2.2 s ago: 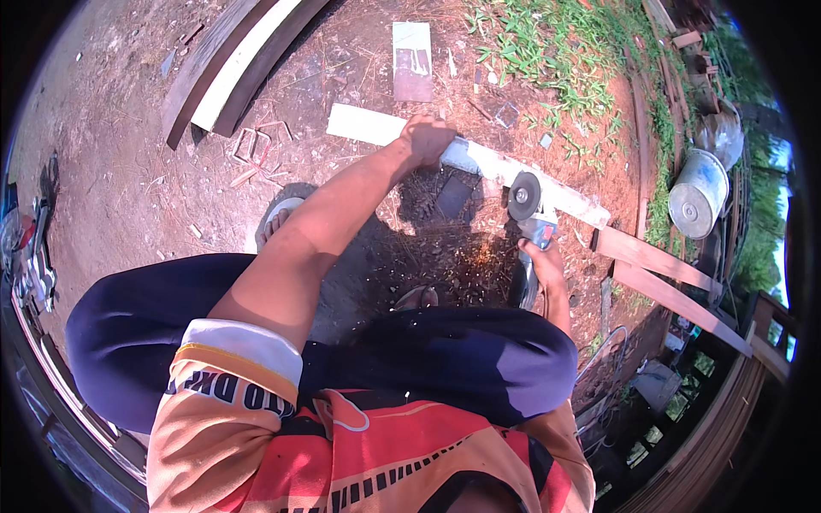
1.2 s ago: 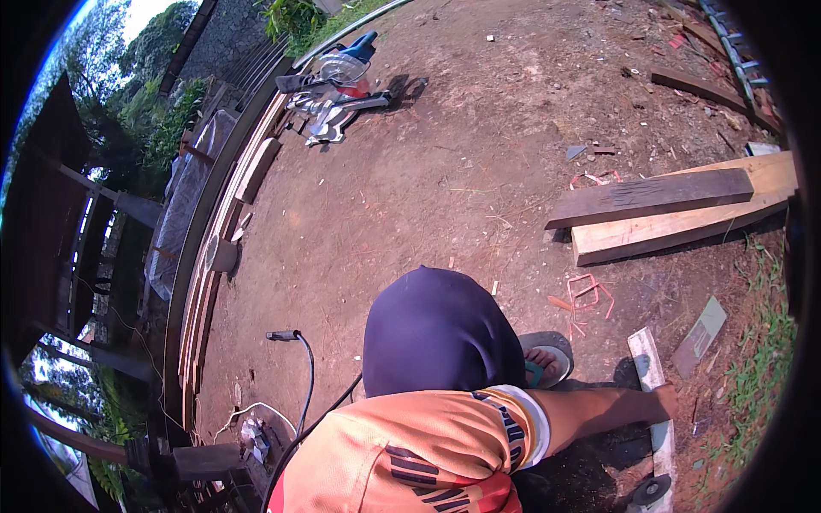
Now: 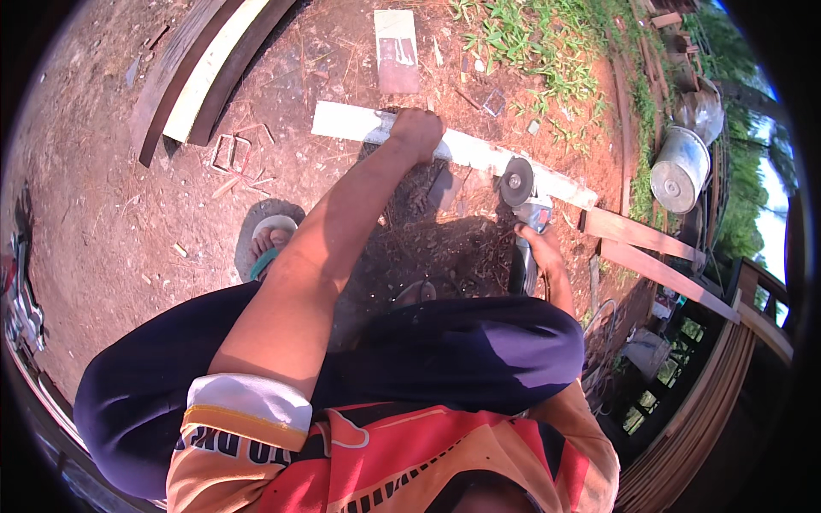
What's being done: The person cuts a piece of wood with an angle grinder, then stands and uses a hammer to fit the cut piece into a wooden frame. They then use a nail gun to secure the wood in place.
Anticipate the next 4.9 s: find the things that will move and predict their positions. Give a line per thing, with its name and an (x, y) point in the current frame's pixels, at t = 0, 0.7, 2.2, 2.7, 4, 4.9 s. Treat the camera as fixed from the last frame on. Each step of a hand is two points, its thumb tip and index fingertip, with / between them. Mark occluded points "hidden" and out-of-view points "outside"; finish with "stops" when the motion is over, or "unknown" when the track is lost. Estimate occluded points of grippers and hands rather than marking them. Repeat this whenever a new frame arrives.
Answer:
angle grinder: (530, 215) (534, 210) (532, 211) (534, 207) (547, 253) (530, 210)
left hand: (423, 160)/(430, 130) (428, 161)/(431, 128) (423, 151)/(432, 129) (422, 150)/(432, 126) (418, 147)/(430, 114) (416, 156)/(409, 135)
right hand: (517, 228)/(521, 220) (521, 221)/(523, 213) (518, 221)/(522, 215) (521, 215)/(522, 211) (532, 260)/(531, 253) (518, 222)/(522, 209)

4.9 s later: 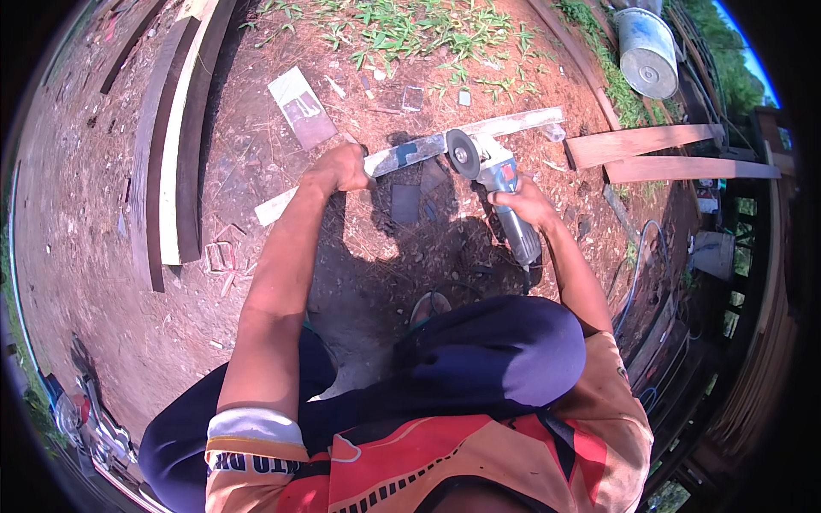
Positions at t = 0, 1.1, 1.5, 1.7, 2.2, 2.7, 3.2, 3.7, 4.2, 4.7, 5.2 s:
angle grinder: (499, 180) (502, 170) (501, 168) (501, 165) (499, 153) (572, 194) (574, 278) (564, 266) (563, 271) (556, 253) (453, 213)
white square metal tube: (349, 172) (353, 173) (350, 174) (351, 173) (352, 174) (339, 151) (278, 141) (287, 143) (325, 171) (386, 191) (365, 224)
left hand: (369, 186)/(356, 170) (383, 184)/(366, 172) (379, 182)/(364, 172) (380, 181)/(365, 171) (380, 185)/(367, 171) (364, 166)/(361, 142) (282, 161)/(286, 137) (266, 191)/(267, 170) (320, 149)/(345, 164) (374, 158)/(405, 187) (346, 208)/(368, 239)
right hand: (491, 197)/(494, 182) (495, 187)/(495, 177) (493, 187)/(496, 174) (492, 182)/(496, 170) (490, 171)/(496, 160) (559, 206)/(556, 201) (563, 290)/(557, 285) (557, 277)/(549, 269) (554, 281)/(547, 275) (543, 263)/(540, 249) (459, 248)/(480, 214)

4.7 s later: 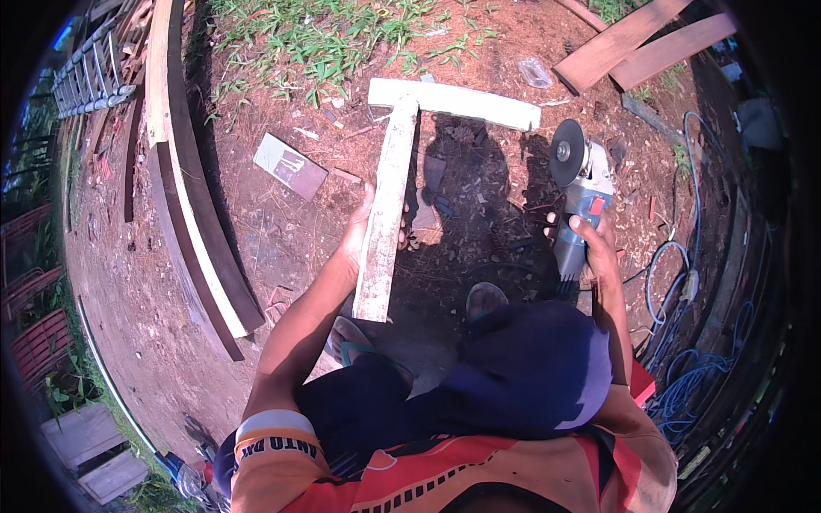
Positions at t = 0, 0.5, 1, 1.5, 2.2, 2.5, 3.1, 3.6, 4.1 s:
angle grinder: (585, 199) (459, 202) (439, 167) (446, 191) (441, 158) (483, 149) (446, 146) (447, 145) (465, 157)
white square metal tube: (387, 208) (386, 243) (393, 244) (395, 243) (397, 248) (381, 227) (376, 230) stops
left hand: (362, 183)/(403, 197) (362, 237)/(397, 255) (369, 241)/(403, 251) (372, 241)/(405, 253) (374, 246)/(405, 258) (374, 236)/(368, 228) (384, 259)/(373, 236) (387, 255)/(372, 232) (388, 253)/(370, 238)
right hand: (572, 218)/(568, 200) (478, 234)/(487, 191) (465, 197)/(471, 158) (471, 218)/(475, 175) (471, 195)/(473, 153) (507, 188)/(516, 144) (477, 173)/(476, 131) (482, 174)/(479, 131) (492, 182)/(492, 139)

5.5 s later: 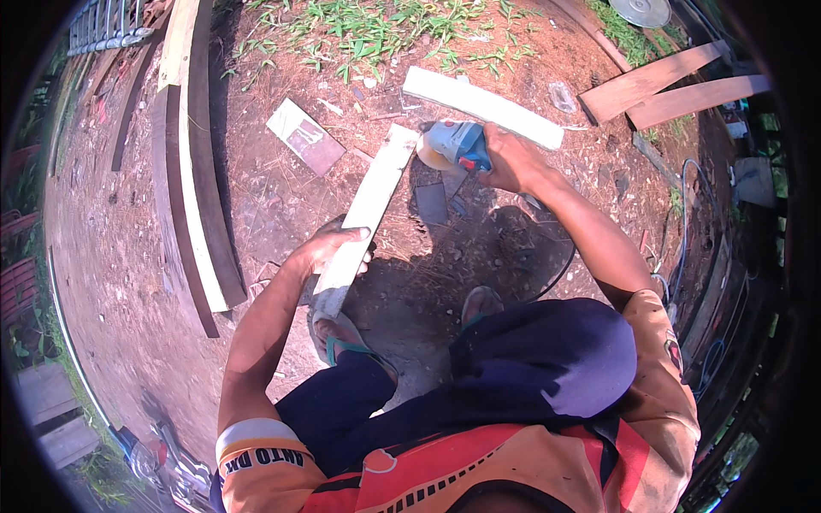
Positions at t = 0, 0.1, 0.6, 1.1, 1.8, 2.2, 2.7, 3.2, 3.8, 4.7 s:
angle grinder: (459, 147) (454, 148) (454, 137) (445, 137) (498, 166) (508, 167) (550, 181) (457, 153) (465, 179) (489, 164)
white square metal tube: (364, 221) (363, 221) (360, 221) (358, 221) (373, 185) (358, 202) (347, 183) (344, 182) (345, 181) (346, 166)
left hand: (367, 231)/(369, 233) (367, 233)/(369, 236) (367, 231)/(369, 234) (366, 230)/(369, 231) (354, 230)/(336, 210) (363, 208)/(369, 213) (393, 190)/(399, 200) (342, 198)/(331, 171) (343, 201)/(333, 173) (344, 185)/(333, 155)
right hand: (486, 176)/(492, 135) (483, 173)/(485, 131) (482, 162)/(487, 124) (475, 159)/(479, 119) (498, 179)/(496, 174) (505, 178)/(501, 170) (542, 206)/(555, 179) (483, 187)/(494, 150) (488, 208)/(499, 171) (509, 202)/(526, 169)

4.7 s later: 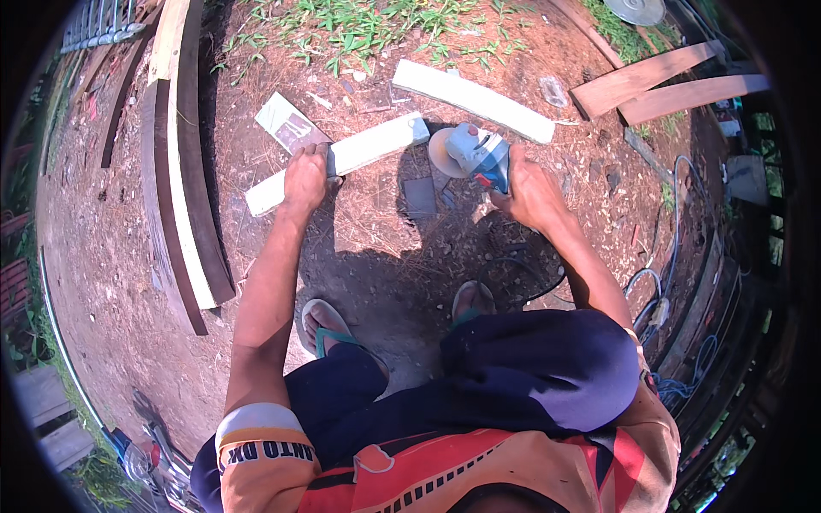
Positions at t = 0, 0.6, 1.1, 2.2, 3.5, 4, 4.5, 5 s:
angle grinder: (480, 156) (446, 161) (448, 142) (446, 148) (538, 211) (581, 236) (577, 239) (575, 242)
white square metal tube: (335, 159) (335, 162) (334, 160) (336, 160) (330, 156) (337, 154) (289, 140) (246, 105)
left hand: (333, 178)/(323, 148) (328, 174)/(326, 152) (329, 171)/(328, 148) (325, 160)/(328, 150) (327, 181)/(314, 146) (368, 166)/(353, 124) (322, 158)/(287, 110) (280, 129)/(235, 100)
right hand: (500, 195)/(518, 161) (471, 193)/(487, 158) (483, 174)/(487, 134) (482, 182)/(490, 138) (541, 207)/(511, 207) (587, 244)/(555, 223) (578, 262)/(553, 256) (555, 275)/(563, 270)

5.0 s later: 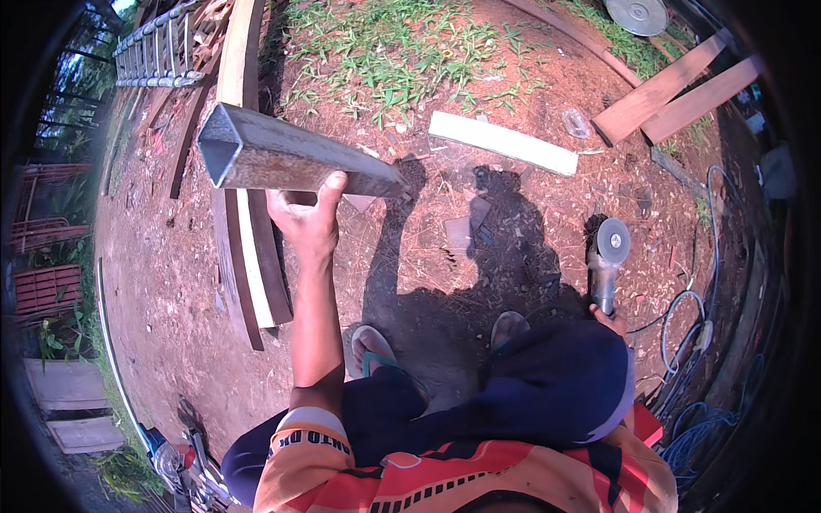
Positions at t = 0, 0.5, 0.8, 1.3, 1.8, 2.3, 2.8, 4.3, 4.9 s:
white square metal tube: (301, 159) (332, 206) (327, 201) (256, 219) (266, 240) (265, 253) (280, 228) (245, 199) hidden
white square metal tube with a slot: (504, 141) (504, 141) (504, 141) (504, 141) (504, 141) (505, 136) (442, 172) (440, 193) (473, 170)
left hand: (328, 178)/(292, 154) (269, 204)/(283, 181) (257, 207)/(275, 179) (183, 245)/(206, 190) (190, 257)/(207, 219) (198, 284)/(205, 247) (223, 272)/(242, 231) (180, 240)/(194, 202) (526, 235)/(510, 202)
right hand: (594, 307)/(603, 301) (594, 307)/(602, 308) (595, 311)/(606, 306) (565, 298)/(577, 283) (494, 222)/(499, 195) (497, 153)/(503, 120) (471, 201)/(451, 174) (435, 180)/(437, 192) (599, 309)/(601, 316)

